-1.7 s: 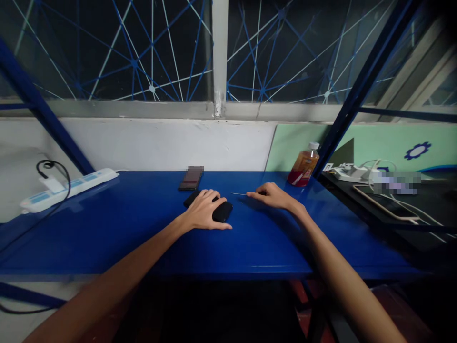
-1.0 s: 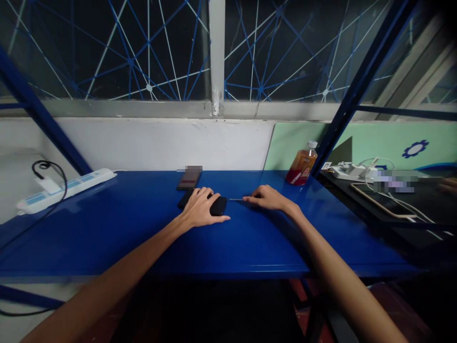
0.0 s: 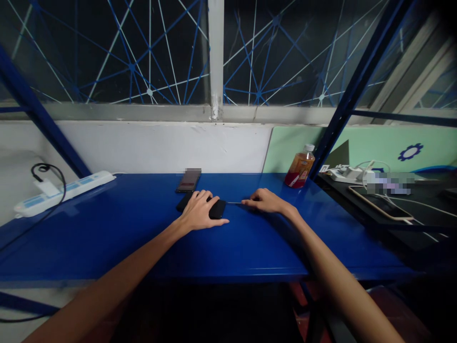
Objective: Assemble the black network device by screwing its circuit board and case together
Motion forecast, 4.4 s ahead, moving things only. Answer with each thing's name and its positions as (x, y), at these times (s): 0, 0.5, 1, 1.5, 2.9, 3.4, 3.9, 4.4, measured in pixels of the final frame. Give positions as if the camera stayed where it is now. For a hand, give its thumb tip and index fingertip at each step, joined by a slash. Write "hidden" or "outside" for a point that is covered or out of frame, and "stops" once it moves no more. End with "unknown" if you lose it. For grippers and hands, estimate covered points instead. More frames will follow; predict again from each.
right hand: (242, 201)/(255, 211) (242, 202)/(254, 211) (242, 200)/(255, 211) (245, 213)/(253, 209) (244, 211)/(251, 207) (244, 209)/(255, 208) (244, 199)/(256, 208) (243, 205)/(251, 204)

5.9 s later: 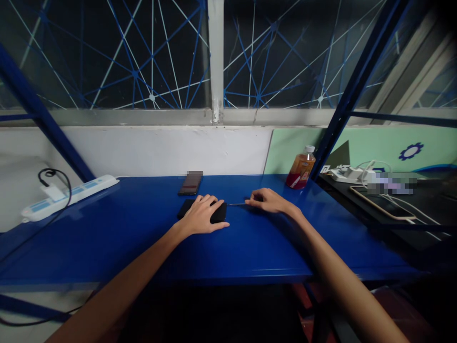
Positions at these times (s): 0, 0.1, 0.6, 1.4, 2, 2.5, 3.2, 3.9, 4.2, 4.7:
left hand: (228, 225)/(226, 202) (229, 225)/(225, 202) (229, 225)/(225, 202) (232, 228)/(235, 210) (233, 226)/(236, 207) (232, 226)/(233, 205) (226, 224)/(227, 202) (223, 213)/(222, 195) stops
right hand: (246, 202)/(254, 207) (247, 203)/(257, 209) (246, 208)/(252, 205) (248, 205)/(256, 209) (251, 201)/(261, 206) (252, 199)/(266, 203) (252, 205)/(262, 210) (245, 207)/(253, 213) stops

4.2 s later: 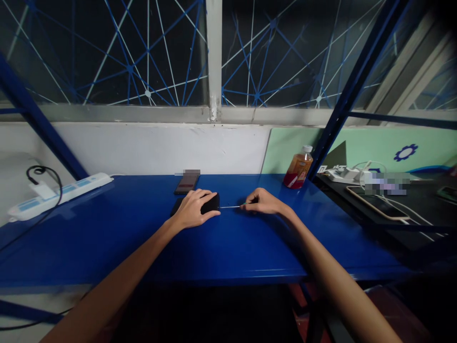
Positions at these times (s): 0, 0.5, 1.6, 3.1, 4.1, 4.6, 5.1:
right hand: (242, 207)/(250, 213) (243, 208)/(251, 214) (240, 206)/(246, 212) (239, 218)/(247, 214) (240, 208)/(248, 215) (239, 216)/(245, 213) (241, 219)/(249, 213)

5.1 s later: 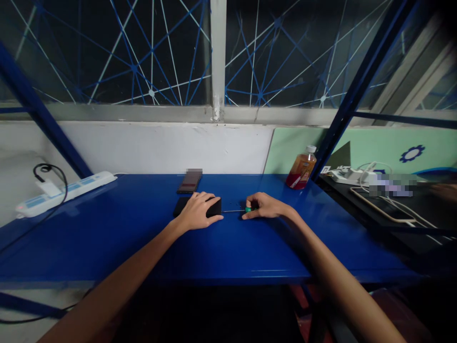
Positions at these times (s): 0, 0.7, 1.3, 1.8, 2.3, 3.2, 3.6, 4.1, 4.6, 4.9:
left hand: (223, 217)/(221, 199) (223, 217)/(221, 199) (223, 217)/(222, 199) (222, 217)/(229, 204) (223, 217)/(226, 212) stops

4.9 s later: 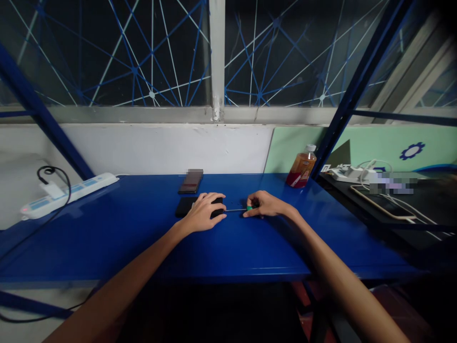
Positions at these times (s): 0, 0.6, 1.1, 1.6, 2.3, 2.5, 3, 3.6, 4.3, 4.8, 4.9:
black network device: (199, 208) (199, 207) (199, 208) (199, 208) (199, 206) (199, 207) (202, 206) (205, 204) (207, 204) (218, 202) (220, 203)
green-handled screwdriver: (246, 209) (246, 209) (246, 209) (245, 208) (251, 196) (256, 189) (256, 193) (256, 195) stops
left hand: (225, 215)/(227, 213) (226, 214)/(227, 213) (226, 214)/(226, 213) (226, 214)/(226, 213) (230, 204)/(229, 206) (238, 204)/(239, 202) (213, 215)/(212, 196) (216, 214)/(217, 198) (219, 213)/(218, 199) (231, 211)/(229, 197) (234, 211)/(232, 197)
right hand: (244, 217)/(251, 212) (245, 217)/(251, 211) (245, 215)/(253, 213) (244, 209)/(248, 212) (250, 196)/(254, 202) (255, 189)/(259, 195) (251, 193)/(258, 196) (251, 196)/(258, 197) (250, 200)/(255, 197) stops

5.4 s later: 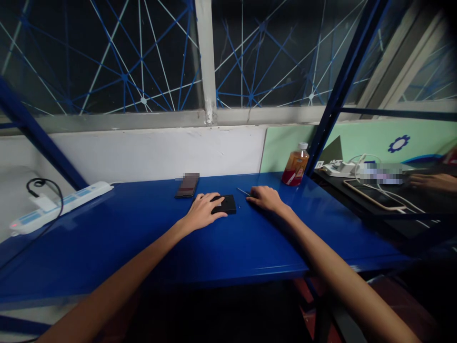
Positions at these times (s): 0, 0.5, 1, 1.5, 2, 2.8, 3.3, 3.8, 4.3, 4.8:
green-handled screwdriver: (252, 196) (252, 196) (249, 194) (260, 203) (260, 203) (260, 203) (260, 203) (260, 203) (260, 203) hidden
left hand: (228, 214)/(226, 199) (213, 216)/(211, 201) (215, 214)/(210, 200) (215, 213)/(210, 201) (215, 214)/(211, 203) (214, 216)/(210, 201) (214, 217)/(210, 200) (215, 217)/(210, 201) (216, 220)/(210, 202) (219, 227)/(210, 205)
right hand: (248, 198)/(252, 196) (245, 195)/(251, 192) (232, 193)/(238, 187) (225, 215)/(226, 200) (225, 215)/(226, 201) (225, 216)/(227, 203) (225, 218)/(228, 205) (224, 219)/(227, 205) (225, 221)/(228, 206) (229, 224)/(229, 210)

